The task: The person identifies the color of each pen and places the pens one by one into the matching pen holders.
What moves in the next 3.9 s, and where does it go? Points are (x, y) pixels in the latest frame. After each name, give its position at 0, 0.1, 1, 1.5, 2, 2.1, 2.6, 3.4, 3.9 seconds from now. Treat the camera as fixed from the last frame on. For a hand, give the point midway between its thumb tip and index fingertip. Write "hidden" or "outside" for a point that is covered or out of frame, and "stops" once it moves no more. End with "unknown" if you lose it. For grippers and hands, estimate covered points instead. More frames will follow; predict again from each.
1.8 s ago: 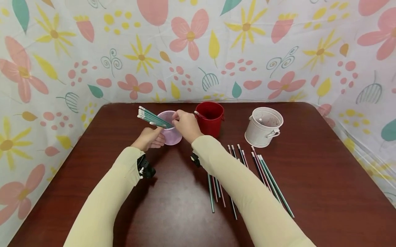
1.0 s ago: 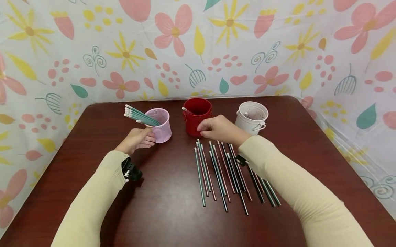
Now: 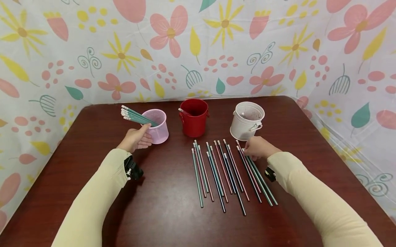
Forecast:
red pencil: (249, 167) (249, 167) (247, 166) (240, 158) (237, 153) (235, 150) (229, 141) (223, 114) hidden
green pencil: (258, 178) (258, 178) (258, 176) (254, 171) (252, 169) (250, 165) (243, 158) (246, 142) (246, 142)
right hand: (253, 155) (253, 155) (249, 156) (241, 151) (237, 144) (235, 140) (232, 131) (229, 107) unknown

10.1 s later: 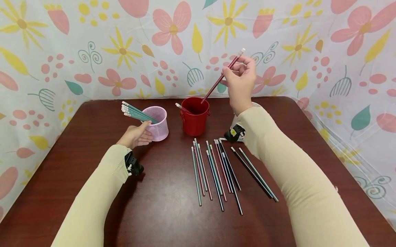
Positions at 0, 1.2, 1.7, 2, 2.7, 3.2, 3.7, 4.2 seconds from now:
red pencil: (223, 76) (192, 101) (189, 109) (188, 111) (185, 109) hidden hidden hidden
right hand: (237, 63) (194, 99) (193, 109) (195, 110) (236, 134) (250, 156) (248, 162) (249, 157)

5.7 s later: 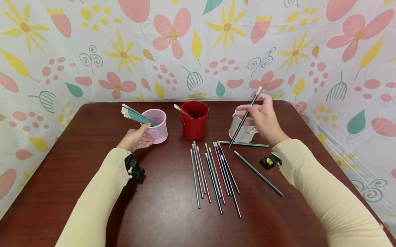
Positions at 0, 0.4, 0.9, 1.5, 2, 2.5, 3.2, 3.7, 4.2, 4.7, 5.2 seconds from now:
dark blue pencil: (245, 117) (276, 87) (280, 90) (252, 112) (248, 117) (246, 121) (243, 119) stops
dark blue pencil: (228, 167) (228, 167) (228, 167) (228, 167) (228, 167) (228, 167) (228, 167) (229, 168) (229, 166) (224, 155) (226, 142)
right hand: (259, 101) (294, 77) (298, 81) (260, 110) (255, 117) (251, 119) (231, 153) (236, 167) (237, 166) (230, 156) (232, 139)

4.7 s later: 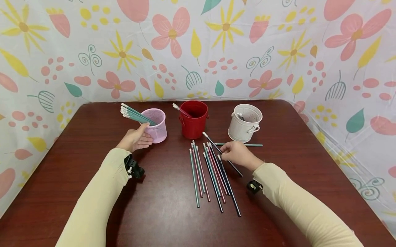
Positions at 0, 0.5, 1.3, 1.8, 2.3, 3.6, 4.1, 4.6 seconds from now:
dark blue pencil: (223, 154) (225, 142) (252, 113) (277, 91) (276, 97) (250, 113) (246, 118) (243, 116)
right hand: (229, 155) (231, 138) (257, 111) (279, 89) (282, 94) (255, 117) (253, 119) (250, 120)

